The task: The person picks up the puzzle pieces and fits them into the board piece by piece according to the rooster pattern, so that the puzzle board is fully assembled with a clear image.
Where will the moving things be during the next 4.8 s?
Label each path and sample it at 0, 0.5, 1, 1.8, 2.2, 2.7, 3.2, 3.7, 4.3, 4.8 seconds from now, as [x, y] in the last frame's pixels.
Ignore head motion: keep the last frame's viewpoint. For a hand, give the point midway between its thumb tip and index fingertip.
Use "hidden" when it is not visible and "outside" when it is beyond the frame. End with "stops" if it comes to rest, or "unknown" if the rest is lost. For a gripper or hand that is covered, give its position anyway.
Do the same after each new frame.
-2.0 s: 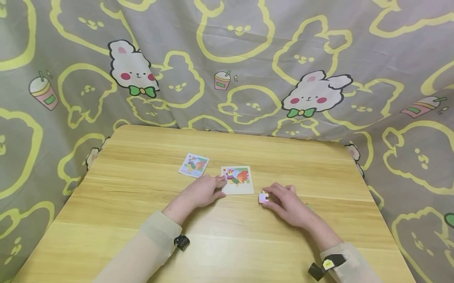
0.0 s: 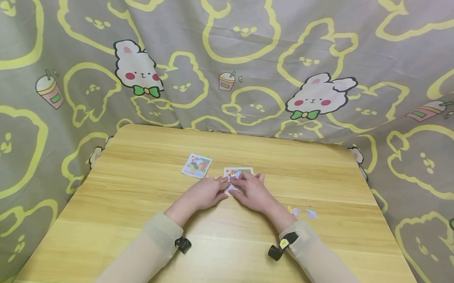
right hand: [231, 187] [229, 187] [231, 189] [231, 190] [234, 189] [252, 189] [285, 196] [293, 210] stops

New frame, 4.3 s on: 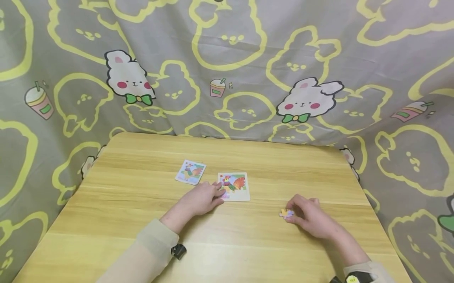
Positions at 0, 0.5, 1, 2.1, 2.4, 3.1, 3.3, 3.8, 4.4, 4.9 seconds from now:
yellow and lavender puzzle piece: [287, 214] [286, 214] [284, 208] [250, 191] [242, 191] [235, 192] [233, 193] stops
right hand: [288, 216] [286, 216] [286, 211] [251, 192] [241, 192] [235, 193] [233, 193] [233, 195] [235, 196] [236, 197]

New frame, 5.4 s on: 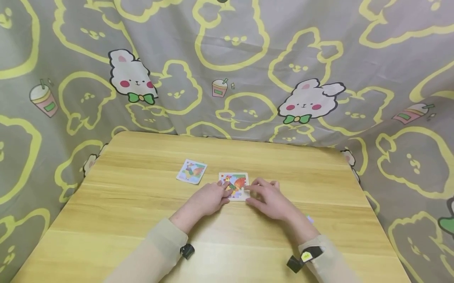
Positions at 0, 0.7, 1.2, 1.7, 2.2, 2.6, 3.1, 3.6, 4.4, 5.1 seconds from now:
green and lavender puzzle piece: [309, 219] [309, 219] [309, 219] [307, 218] [302, 212] [298, 210] [284, 200] [267, 196] [246, 192] [244, 192]
right hand: [246, 196] [296, 207] [308, 220] [307, 221] [302, 214] [298, 212] [285, 202] [266, 199] [247, 194] [243, 192]

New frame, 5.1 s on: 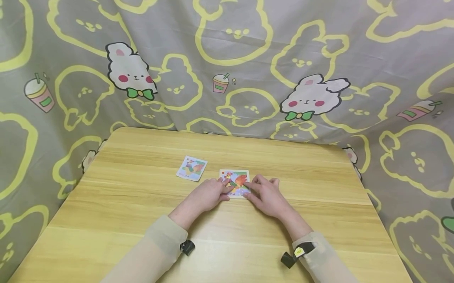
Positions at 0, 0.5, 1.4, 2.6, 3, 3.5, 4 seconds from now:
left hand: [232, 194] [235, 193] [241, 193] stops

